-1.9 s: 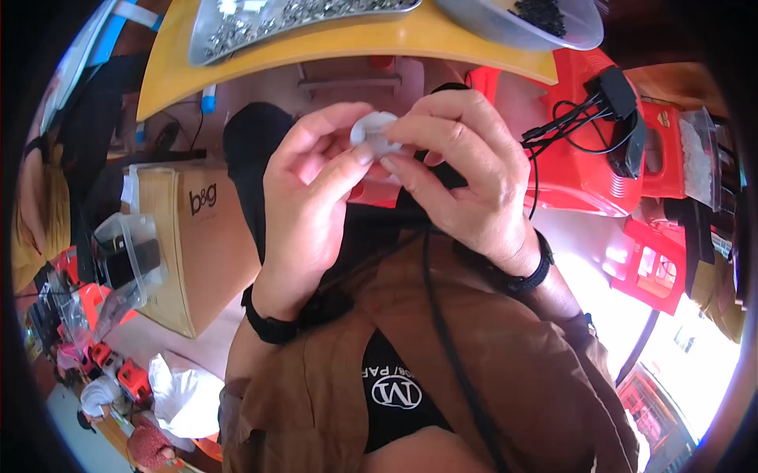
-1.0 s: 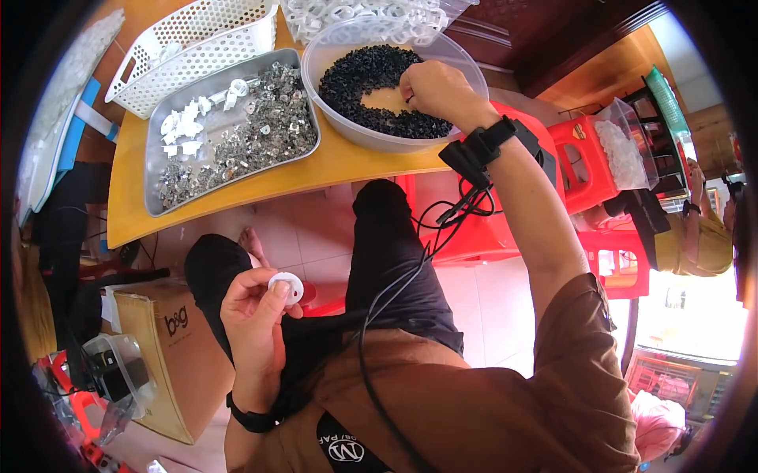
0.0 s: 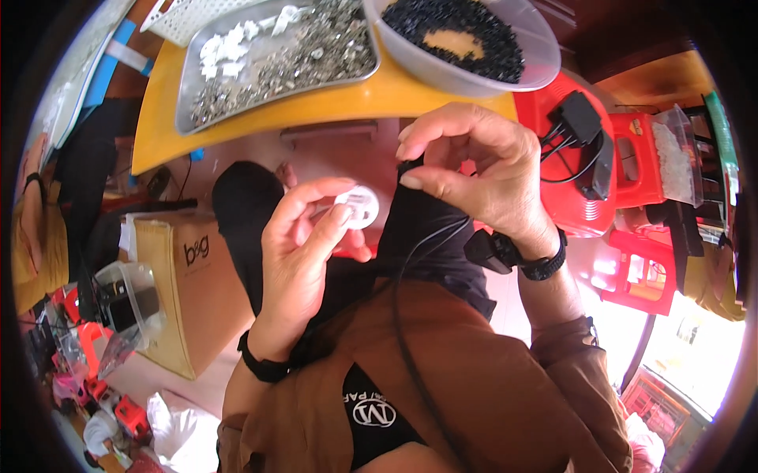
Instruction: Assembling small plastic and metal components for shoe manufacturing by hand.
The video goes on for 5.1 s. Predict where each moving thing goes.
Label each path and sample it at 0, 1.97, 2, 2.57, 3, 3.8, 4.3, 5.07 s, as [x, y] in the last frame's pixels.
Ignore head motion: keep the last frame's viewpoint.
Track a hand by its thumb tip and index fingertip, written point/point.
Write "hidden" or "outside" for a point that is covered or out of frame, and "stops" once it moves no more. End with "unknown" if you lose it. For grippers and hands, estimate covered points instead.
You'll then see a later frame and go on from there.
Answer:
round white plastic cap: [358, 207] [362, 230] [362, 231] [359, 209] [361, 207] [362, 214] stops
small black plastic insert: [399, 169] [364, 211] [364, 211] [370, 205] [365, 202] stops
left hand: [341, 208]/[343, 179] [355, 221]/[353, 207] [356, 221]/[354, 207] [351, 223]/[342, 185] [352, 223]/[340, 191] [356, 224]/[349, 192] [357, 225]/[352, 195] [358, 221]/[355, 200]
right hand: [412, 175]/[409, 143] [382, 215]/[376, 204] [382, 215]/[377, 204] [387, 210]/[386, 199] [383, 206]/[380, 199] [386, 207]/[384, 202] [385, 204]/[384, 195] [381, 205]/[378, 195]

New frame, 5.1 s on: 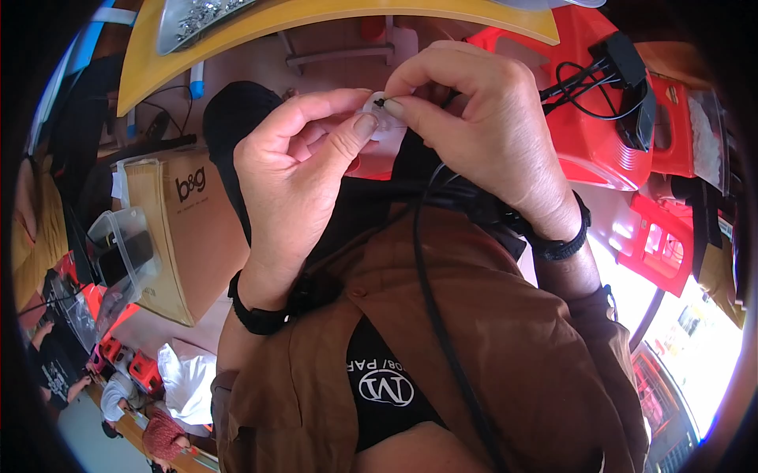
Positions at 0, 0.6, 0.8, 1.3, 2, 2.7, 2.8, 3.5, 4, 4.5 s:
round white plastic cap: [381, 114] [368, 93] [374, 88] [374, 93] [375, 84] [362, 88] [360, 87] [360, 83] [370, 80] [355, 78]
small black plastic insert: [380, 103] [367, 83] [372, 86] [370, 97] hidden hidden hidden hidden hidden [353, 76]
left hand: [374, 120]/[371, 96] [353, 97]/[340, 69] [361, 103]/[353, 77] [363, 107]/[344, 84] [363, 97]/[349, 78] [357, 109]/[349, 96] [353, 109]/[344, 95] [353, 100]/[340, 78] [366, 103]/[348, 87] [355, 95]/[328, 67]
right hand: [403, 105]/[400, 91] [389, 91]/[393, 70] [384, 95]/[389, 76] [386, 104]/[392, 79] [383, 85]/[385, 72] [391, 97]/[376, 84] [391, 104]/[380, 82] [384, 84]/[376, 63] [384, 93]/[392, 62] [382, 90]/[384, 46]

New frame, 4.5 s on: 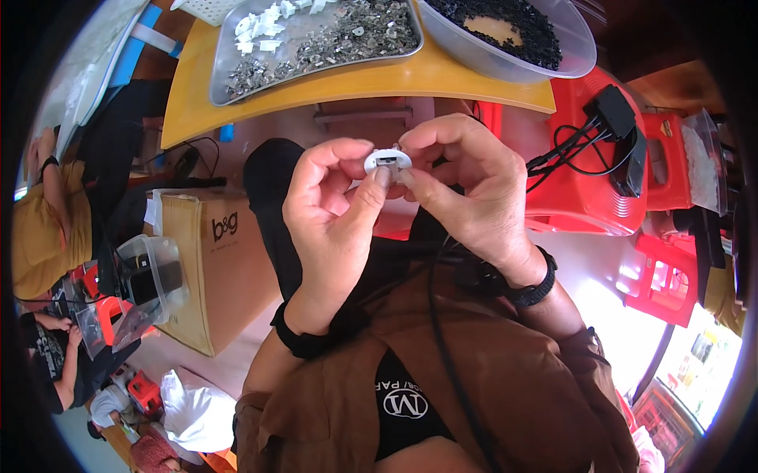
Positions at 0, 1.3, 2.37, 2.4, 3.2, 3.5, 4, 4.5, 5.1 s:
left hand: [387, 175]/[367, 150] [396, 182]/[382, 156] [384, 179]/[381, 161] [385, 180]/[383, 163] [388, 179]/[377, 160] [380, 181]/[369, 161] [383, 179]/[371, 169] [393, 195]/[340, 125] [338, 160]/[325, 139]
right hand: [407, 172]/[410, 137] [422, 170]/[424, 146] [406, 170]/[409, 144] [403, 171]/[409, 146] [409, 180]/[412, 157] [405, 176]/[407, 163] [410, 177]/[403, 160] unknown

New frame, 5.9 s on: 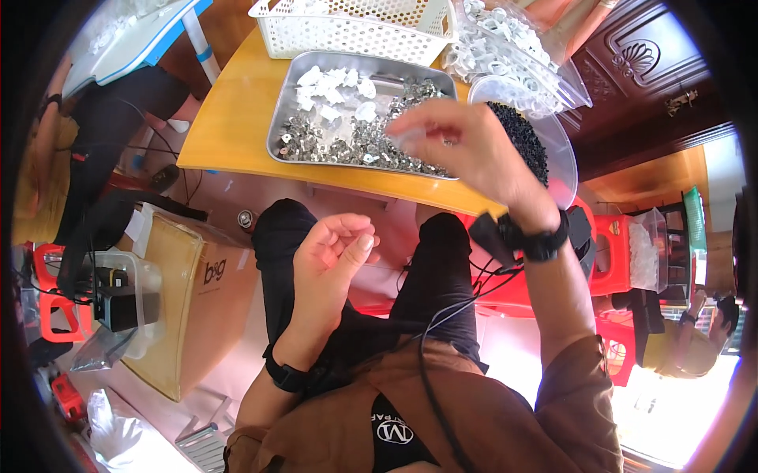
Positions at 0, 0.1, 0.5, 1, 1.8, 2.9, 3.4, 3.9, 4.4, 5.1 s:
round white plastic cap: [411, 140] [415, 181] [410, 264] [456, 278] [471, 312] [408, 268] [400, 238] [370, 206] [349, 203] [357, 207]
left hand: [369, 238]/[368, 219] [375, 234]/[376, 212] [403, 282]/[407, 263] [431, 301]/[433, 281] [466, 335]/[461, 306] [394, 285]/[400, 243] [383, 242]/[393, 216] [363, 210]/[367, 186] [334, 207]/[348, 183] [339, 188]/[368, 195]
right hand: [414, 152]/[398, 139] [415, 186]/[398, 171] [506, 276]/[500, 216] [624, 226]/[605, 173] [689, 234]/[658, 136] [688, 331]/[695, 296] [412, 257]/[423, 231] [422, 203]/[432, 185] [431, 161]/[429, 160] [435, 163]/[436, 151]

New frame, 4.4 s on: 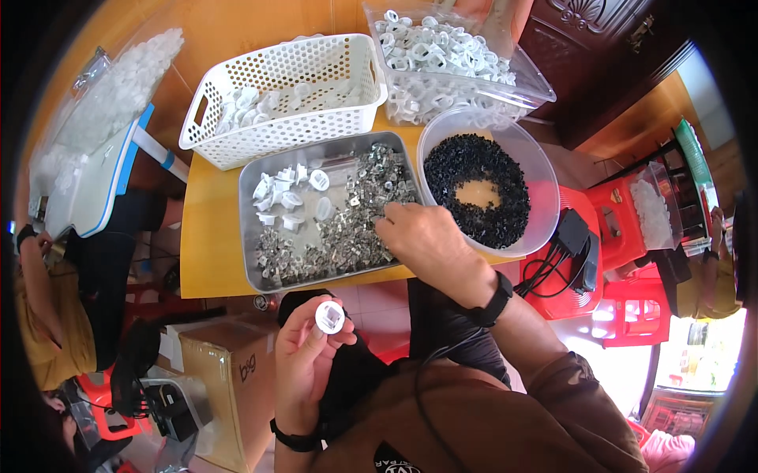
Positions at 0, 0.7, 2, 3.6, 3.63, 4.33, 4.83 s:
round white plastic cap: [330, 317] [339, 318] [363, 317] [363, 317] [363, 317] [353, 326] [353, 328]
small metal clip: hidden [382, 246] [364, 319] [371, 312] [370, 311] [377, 318] [380, 319]
left hand: [319, 327]/[325, 297] [318, 308]/[346, 301] [347, 315]/[364, 300] [369, 317]/[363, 301] [369, 317]/[363, 300] [369, 322]/[361, 306] [372, 323]/[364, 315]
right hand: [397, 237]/[396, 238] [396, 251]/[394, 241] [390, 332]/[385, 329] [389, 312]/[385, 307] [389, 310]/[384, 306] [386, 320]/[380, 307] [386, 331]/[386, 311]

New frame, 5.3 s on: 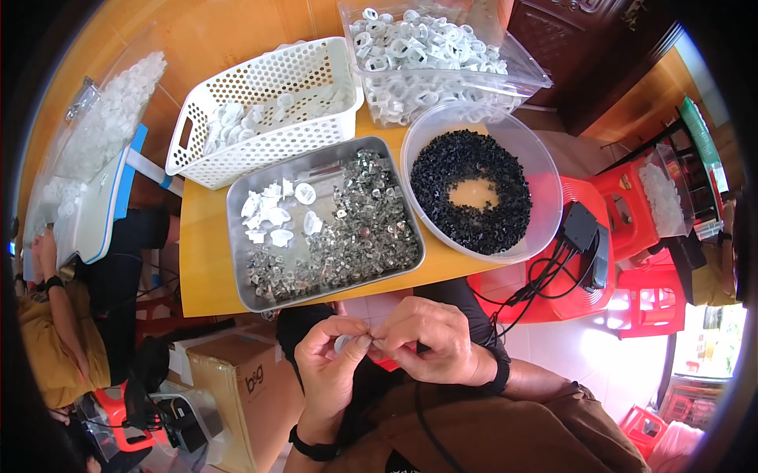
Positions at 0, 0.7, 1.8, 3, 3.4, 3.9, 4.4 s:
round white plastic cap: [345, 344] [345, 346] [358, 346] [373, 336] [380, 340] stops
small metal clip: [371, 337] [370, 329] [388, 330] [394, 333] hidden hidden hidden
left hand: [367, 338]/[360, 330] [365, 337]/[365, 323] [362, 338]/[359, 306] [362, 347]/[364, 317] [362, 347]/[377, 323] [372, 349]/[365, 315] [372, 351]/[371, 323]
right hand: [378, 345]/[390, 344] [385, 342]/[386, 334] [399, 327]/[398, 320] [401, 332]/[403, 328] [395, 338]/[396, 334] [394, 347]/[393, 331] [392, 345]/[394, 336]

